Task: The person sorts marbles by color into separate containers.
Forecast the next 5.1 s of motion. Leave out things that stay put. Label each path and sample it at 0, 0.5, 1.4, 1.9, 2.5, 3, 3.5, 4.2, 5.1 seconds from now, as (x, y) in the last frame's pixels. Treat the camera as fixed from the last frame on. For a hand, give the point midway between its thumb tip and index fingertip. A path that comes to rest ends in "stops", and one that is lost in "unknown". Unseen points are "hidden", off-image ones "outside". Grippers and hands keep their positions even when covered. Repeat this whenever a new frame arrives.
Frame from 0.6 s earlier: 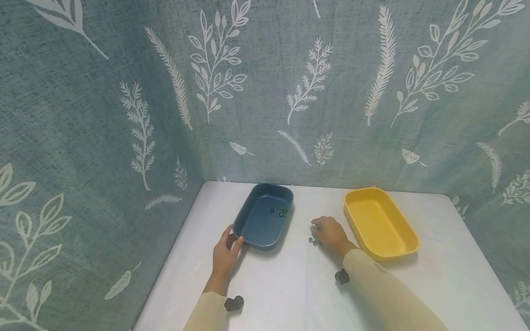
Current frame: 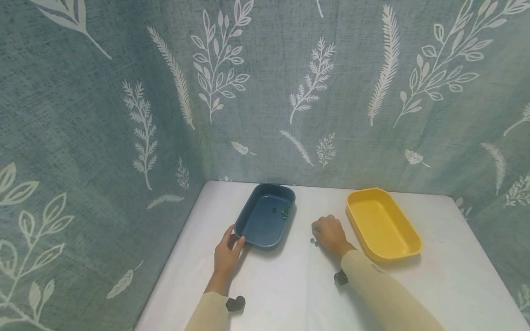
green glass marble: (314, 229) (314, 229) (314, 234) (310, 231) (301, 231) (294, 234) (286, 234) (282, 235) (281, 234)
right hand: (306, 228) (306, 227) (305, 233) (301, 230) (292, 231) (283, 233) (277, 234) (272, 234) (271, 234)

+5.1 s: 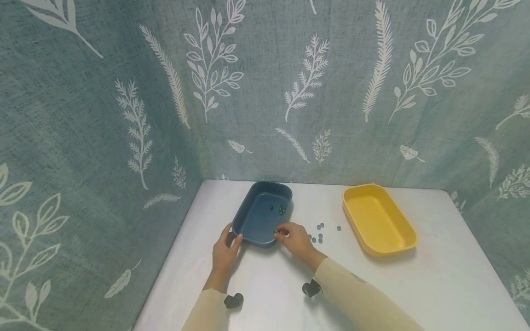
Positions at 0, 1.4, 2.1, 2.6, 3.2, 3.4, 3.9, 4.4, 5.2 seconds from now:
left hand: (230, 228) (229, 227) (235, 244) (258, 250) (288, 249) (293, 246) (297, 239) (298, 233) (300, 232)
right hand: (268, 231) (301, 236) (352, 235) (389, 240) (405, 237) (403, 237) stops

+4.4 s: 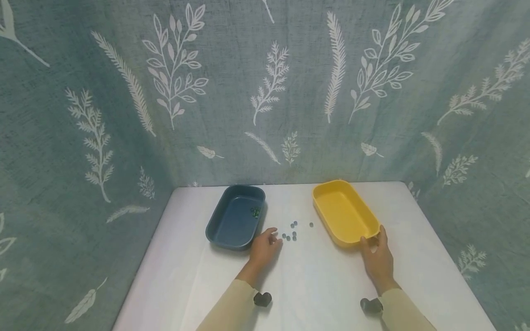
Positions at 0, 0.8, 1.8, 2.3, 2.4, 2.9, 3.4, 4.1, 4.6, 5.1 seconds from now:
light blue glass marble: (284, 235) (284, 235) (283, 233) (284, 226) (286, 226) (291, 221) (297, 209) (308, 200) (312, 198) (313, 194)
left hand: (273, 233) (275, 233) (278, 234) (281, 228) (284, 227) (290, 224) (297, 213) (310, 208) (314, 208) (316, 208)

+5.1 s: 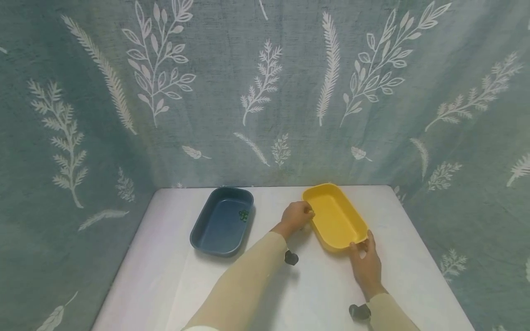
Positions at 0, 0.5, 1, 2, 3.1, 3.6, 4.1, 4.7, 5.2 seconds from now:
light blue glass marble: (312, 212) (347, 240) stops
light blue glass marble: (277, 242) (277, 242) (277, 242) (277, 242) (277, 242) (276, 242) (276, 239) (283, 231) (289, 222)
left hand: (305, 212) (304, 213) (294, 218) (274, 234) (271, 241) (271, 241) (272, 238) (279, 230) (284, 222)

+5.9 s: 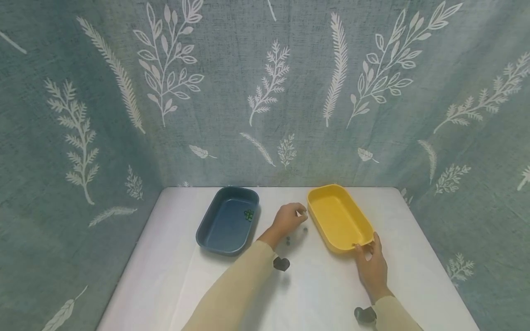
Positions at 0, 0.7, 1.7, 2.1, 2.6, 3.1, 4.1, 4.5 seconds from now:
light blue glass marble: (305, 213) (311, 207) (318, 207) (318, 207) (324, 207) stops
left hand: (299, 213) (303, 208) (309, 209) (308, 209) (307, 210) (293, 218) (280, 227) (280, 227)

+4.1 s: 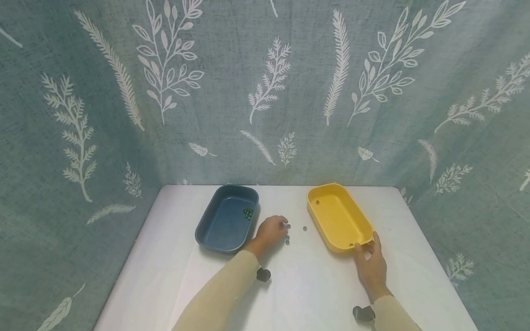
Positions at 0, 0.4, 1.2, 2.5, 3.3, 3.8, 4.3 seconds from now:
light blue glass marble: (285, 227) (285, 228) (290, 221) (314, 216) (320, 222) (347, 244) (347, 244)
left hand: (280, 225) (279, 225) (285, 220) (308, 215) (313, 219) (311, 220) (296, 224)

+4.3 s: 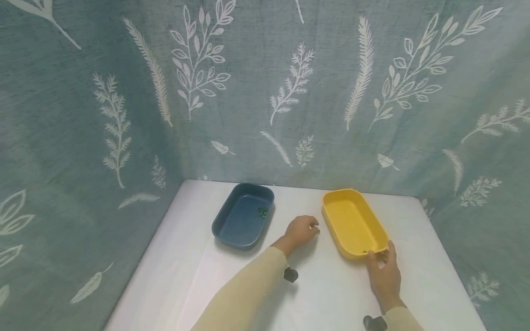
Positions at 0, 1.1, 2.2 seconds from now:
left hand: (309, 226) (294, 237) (293, 229)

